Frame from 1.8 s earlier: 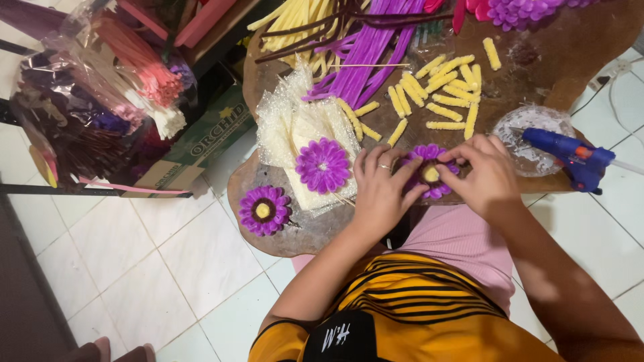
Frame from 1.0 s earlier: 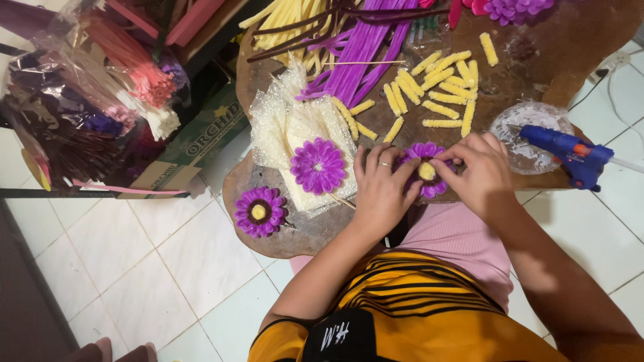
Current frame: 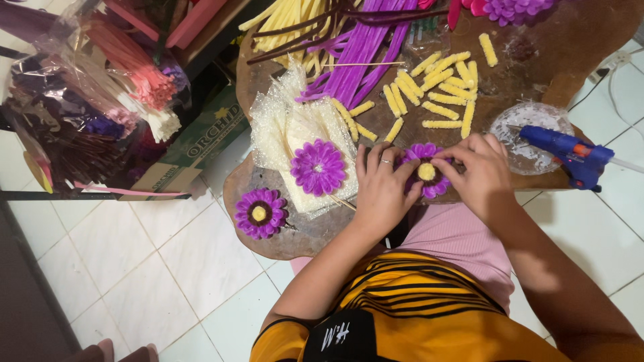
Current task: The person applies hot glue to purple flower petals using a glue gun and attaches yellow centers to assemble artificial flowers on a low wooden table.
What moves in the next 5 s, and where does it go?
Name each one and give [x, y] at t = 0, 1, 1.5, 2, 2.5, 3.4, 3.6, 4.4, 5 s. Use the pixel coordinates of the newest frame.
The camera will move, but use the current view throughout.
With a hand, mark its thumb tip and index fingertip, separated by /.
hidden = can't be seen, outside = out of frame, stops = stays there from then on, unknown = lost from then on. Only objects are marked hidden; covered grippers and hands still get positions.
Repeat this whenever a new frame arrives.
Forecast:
right hand: [436, 163]/[442, 160] [437, 182]/[439, 166] [437, 183]/[438, 166] [439, 183]/[440, 167] [439, 181]/[438, 168] [439, 179]/[439, 169] [439, 178]/[438, 167] [432, 187]/[432, 167] [439, 183]/[440, 169]

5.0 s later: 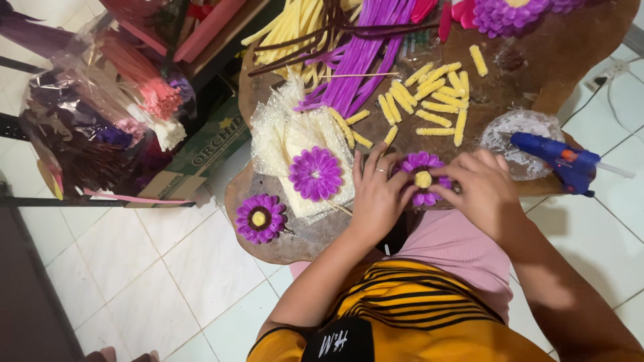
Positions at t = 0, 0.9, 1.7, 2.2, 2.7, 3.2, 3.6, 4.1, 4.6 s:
left hand: [418, 190]/[409, 180] [422, 190]/[412, 171] [428, 194]/[415, 171] [417, 187]/[411, 177] [393, 276]/[390, 278] [279, 290]/[279, 303] [424, 225]/[399, 184] [423, 215]/[393, 173] [421, 207]/[414, 176]
right hand: [433, 190]/[434, 176] [431, 191]/[431, 167] [429, 195]/[432, 163] [431, 192]/[435, 181] [448, 195]/[455, 189] [447, 196]/[451, 176] [432, 187]/[433, 171] [424, 189]/[422, 172] [433, 185]/[430, 171]

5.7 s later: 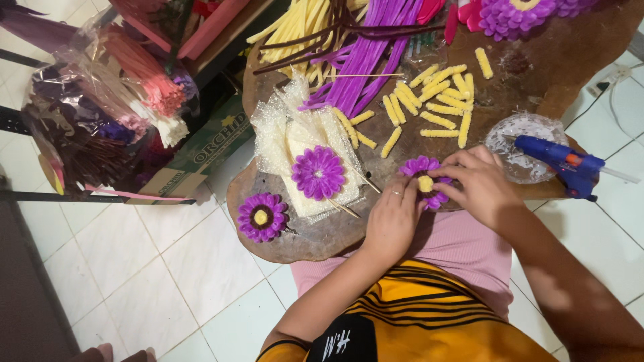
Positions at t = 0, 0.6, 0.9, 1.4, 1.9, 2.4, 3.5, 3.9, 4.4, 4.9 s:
purple pipe-cleaner flower with brown and yellow center: [425, 184] [427, 185] [425, 184] [423, 185] [419, 187] [419, 189] [447, 200] [413, 241] [407, 257] [406, 264]
left hand: [425, 202]/[415, 180] [424, 200]/[416, 178] [411, 211]/[412, 195] [418, 222]/[407, 194] [430, 237]/[406, 193] [426, 221]/[403, 183] [396, 240]/[432, 240] [405, 242]/[415, 224] [407, 249]/[407, 236] [403, 255]/[403, 257]
right hand: [436, 189]/[436, 179] [433, 195]/[434, 178] [430, 194]/[428, 175] [427, 197]/[423, 180] [418, 200]/[414, 186] [417, 199]/[418, 190] [476, 209]/[478, 198] [424, 296]/[426, 264] [414, 262]/[416, 254] [415, 260]/[414, 251]

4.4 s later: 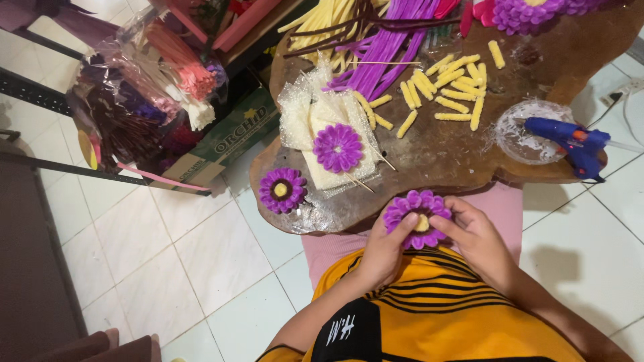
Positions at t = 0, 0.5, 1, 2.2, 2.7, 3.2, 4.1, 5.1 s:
left hand: [419, 214]/[419, 204] [415, 219]/[415, 222] [420, 221]/[412, 226] [411, 210]/[408, 223] [420, 214]/[414, 212] [423, 214]/[422, 213] [410, 209]/[418, 209] [417, 216]/[419, 229]
right hand: [426, 222]/[428, 216] [426, 225]/[425, 217] [427, 219]/[433, 226] [424, 227]/[418, 210] [439, 214]/[445, 189] [428, 218]/[427, 208] [430, 218]/[428, 208] [433, 218]/[437, 214]

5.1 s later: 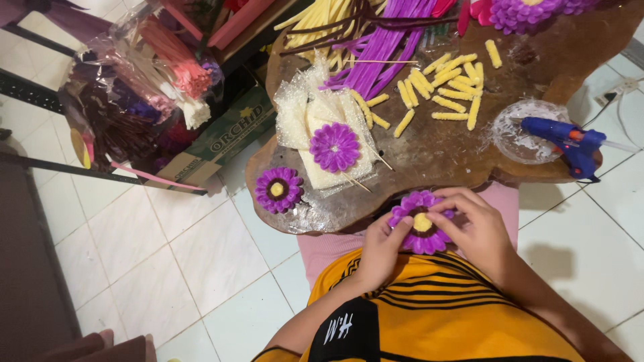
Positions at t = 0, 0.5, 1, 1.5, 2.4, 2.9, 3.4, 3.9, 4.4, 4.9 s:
purple pipe-cleaner flower with brown and yellow center: [422, 222] [425, 226] [422, 223] [424, 222] [428, 230] [427, 198] [428, 198] [415, 201] [421, 213] [425, 218]
left hand: [413, 215]/[415, 227] [418, 218]/[416, 233] [413, 214]/[421, 222] [416, 211]/[422, 219] [422, 232]/[426, 229] [405, 212]/[414, 191] [408, 218]/[415, 196] [395, 207]/[403, 192] [409, 211]/[412, 206] [411, 215]/[416, 207]
right hand: [429, 216]/[433, 213] [431, 218]/[420, 214] [436, 219]/[445, 181] [436, 224]/[446, 185] [425, 225]/[427, 219] [420, 218]/[426, 207] [422, 209]/[428, 206] stops

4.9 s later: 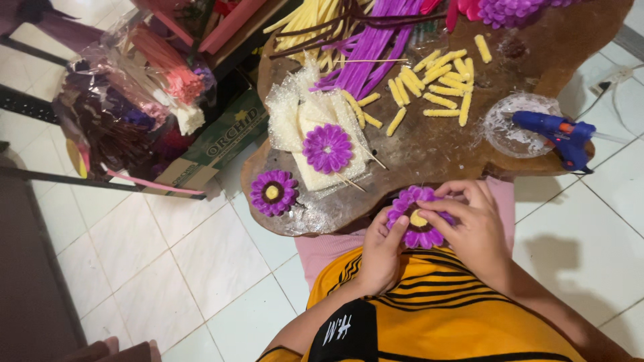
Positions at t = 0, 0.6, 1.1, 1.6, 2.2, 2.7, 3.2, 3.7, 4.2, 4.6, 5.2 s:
purple pipe-cleaner flower with brown and yellow center: [419, 217] [421, 220] [422, 218] [423, 222] [407, 202] [405, 200] [408, 201] [404, 194] [427, 176] [429, 147] [433, 144]
left hand: [405, 215]/[410, 206] [407, 216]/[412, 208] [407, 209]/[412, 204] [415, 219]/[412, 211] [368, 195]/[393, 189] [357, 177]/[408, 174] [387, 186]/[405, 180] [393, 195]/[405, 181] [401, 196]/[386, 164] [414, 173]/[411, 160] [436, 156]/[431, 138]
right hand: [423, 213]/[425, 207] [423, 217]/[423, 207] [440, 209]/[456, 195] [476, 186]/[455, 189] [432, 194]/[419, 180] [415, 193]/[416, 171] [402, 212]/[403, 188] [436, 228]/[445, 197] [446, 167]/[450, 151] [447, 145]/[447, 136] [445, 139]/[448, 130]

